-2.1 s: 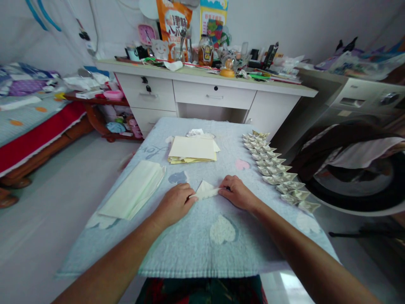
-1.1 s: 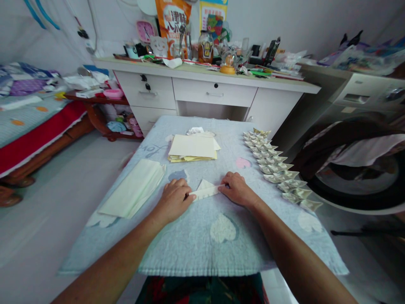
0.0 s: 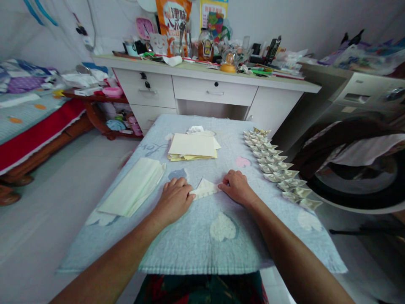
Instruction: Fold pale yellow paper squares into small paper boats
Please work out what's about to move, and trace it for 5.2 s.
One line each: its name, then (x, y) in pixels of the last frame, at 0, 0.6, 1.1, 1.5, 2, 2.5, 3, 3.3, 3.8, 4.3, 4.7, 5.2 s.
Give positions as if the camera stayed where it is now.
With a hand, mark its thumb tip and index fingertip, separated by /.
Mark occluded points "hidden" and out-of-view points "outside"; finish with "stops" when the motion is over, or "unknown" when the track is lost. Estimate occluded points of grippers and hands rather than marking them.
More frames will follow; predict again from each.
left hand: (194, 195)/(190, 199) (192, 196)/(190, 199) (192, 197)/(189, 199) (191, 197)/(207, 194) (192, 199)/(209, 197) (190, 198)/(201, 184) (198, 196)/(199, 186) (195, 196)/(198, 186) (191, 197)/(198, 187) (188, 198)/(198, 188) (188, 199)/(198, 188) (178, 191)/(192, 179)
right hand: (220, 185)/(224, 188) (220, 185)/(224, 188) (220, 185)/(224, 188) (220, 185)/(224, 187) (224, 178)/(221, 176) (206, 192)/(208, 190) (201, 194)/(207, 189) (200, 195)/(208, 188) (219, 188)/(221, 175) (229, 185)/(228, 173) (208, 198)/(202, 195) (208, 195)/(206, 196)

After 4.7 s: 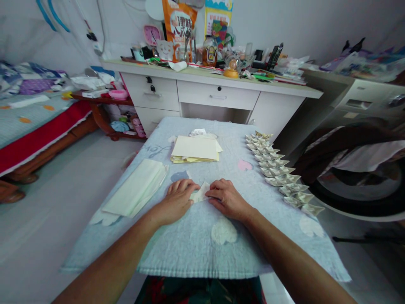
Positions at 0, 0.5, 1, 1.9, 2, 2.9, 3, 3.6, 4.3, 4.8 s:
folded pale yellow paper: (202, 193) (201, 193) (209, 179) (211, 188) (212, 188) (215, 187) (215, 188) (219, 189) (220, 192) (220, 194)
left hand: (190, 201)/(200, 190) (180, 193)/(194, 182) (191, 190)/(194, 189) (213, 204)/(213, 194) (215, 201)/(214, 191) (214, 194)/(213, 174) (214, 193)/(214, 175) (215, 197)/(219, 176) (213, 182)/(217, 183) (214, 182)/(218, 185)
right hand: (209, 201)/(204, 197) (210, 197)/(207, 198) (221, 185)/(218, 186) (212, 198)/(215, 194) (213, 196)/(216, 193) (220, 190)/(222, 182) (221, 190)/(220, 182) (222, 191)/(218, 183) (217, 189)/(213, 184) (215, 189)/(218, 186)

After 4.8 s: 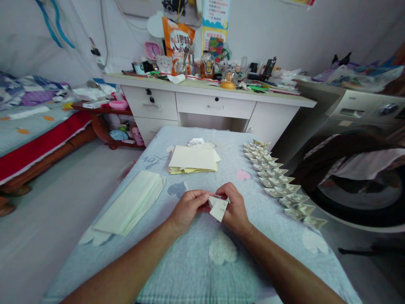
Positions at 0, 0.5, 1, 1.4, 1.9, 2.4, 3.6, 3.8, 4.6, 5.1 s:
folded pale yellow paper: (218, 208) (220, 210) (218, 210) (213, 206) (211, 206) (214, 207) (213, 203) (212, 204) (212, 198) (210, 197)
left hand: (211, 195)/(216, 197) (214, 198)/(217, 197) (212, 197)/(211, 200) (207, 192)/(206, 197) (207, 192)/(205, 197) (211, 195)/(210, 198) (211, 196)/(210, 198) (211, 197)/(208, 201) (212, 196)/(213, 192) (212, 197)/(209, 191)
right hand: (213, 202)/(216, 198) (213, 203)/(217, 201) (216, 202)/(216, 202) (221, 201)/(217, 202) (216, 201)/(214, 201) (217, 203)/(215, 202) (216, 197)/(218, 201) (216, 197)/(216, 201) (217, 193)/(219, 200) (217, 201)/(213, 192)

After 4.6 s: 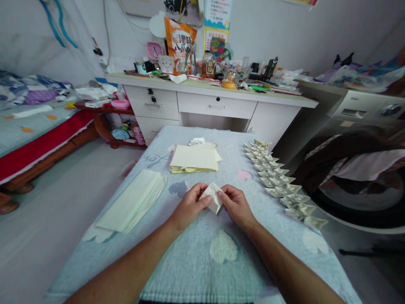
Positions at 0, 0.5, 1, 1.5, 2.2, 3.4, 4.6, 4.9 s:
folded pale yellow paper: (213, 198) (211, 196) (212, 197) (217, 193) (218, 190) (219, 192) (213, 190) (209, 191)
left hand: (213, 195)/(213, 191) (213, 196)/(210, 190) (211, 194)/(209, 190) (214, 202)/(206, 184) (211, 198)/(208, 199) (214, 197)/(208, 185) (213, 198)/(210, 190) (209, 197)/(204, 182)
right hand: (218, 192)/(220, 199) (218, 200)/(214, 191) (216, 203)/(214, 202) (215, 203)/(221, 179) (214, 197)/(225, 179) (215, 198)/(218, 189) (217, 205)/(216, 189) (217, 208)/(213, 190)

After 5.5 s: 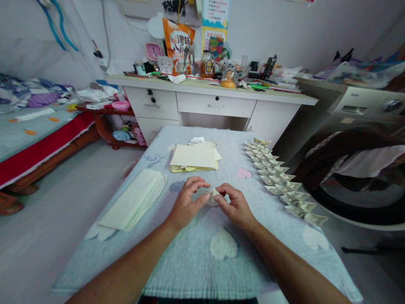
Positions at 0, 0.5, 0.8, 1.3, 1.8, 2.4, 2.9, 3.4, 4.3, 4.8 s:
folded pale yellow paper: (212, 198) (211, 205) (210, 203) (209, 204) (209, 203) (209, 203) (209, 205) (209, 206) (212, 204) (214, 203)
left hand: (209, 196)/(210, 188) (212, 197)/(212, 196) (212, 194)/(211, 197) (211, 196)/(209, 197) (209, 197)/(211, 193) (210, 196)/(213, 193) (208, 198)/(208, 198) (210, 195)/(208, 196) (213, 197)/(212, 197) (214, 200)/(211, 202)

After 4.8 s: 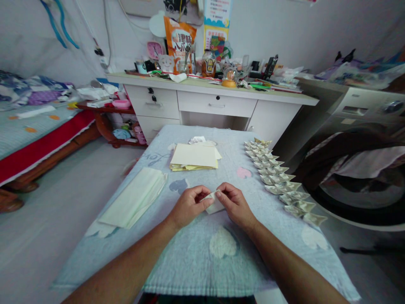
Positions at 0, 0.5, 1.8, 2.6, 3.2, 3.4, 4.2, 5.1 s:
left hand: (214, 199)/(211, 201) (211, 200)/(211, 191) (205, 200)/(210, 199) (205, 198)/(203, 203) (208, 199)/(205, 189) (209, 200)/(206, 190) (211, 199)/(208, 202) (207, 197)/(209, 194)
right hand: (217, 193)/(218, 198) (217, 193)/(220, 195) (217, 197)/(217, 199) (217, 196)/(218, 198) (218, 192)/(223, 187) (217, 195)/(216, 187) (218, 194)/(217, 198) (216, 204)/(211, 183)

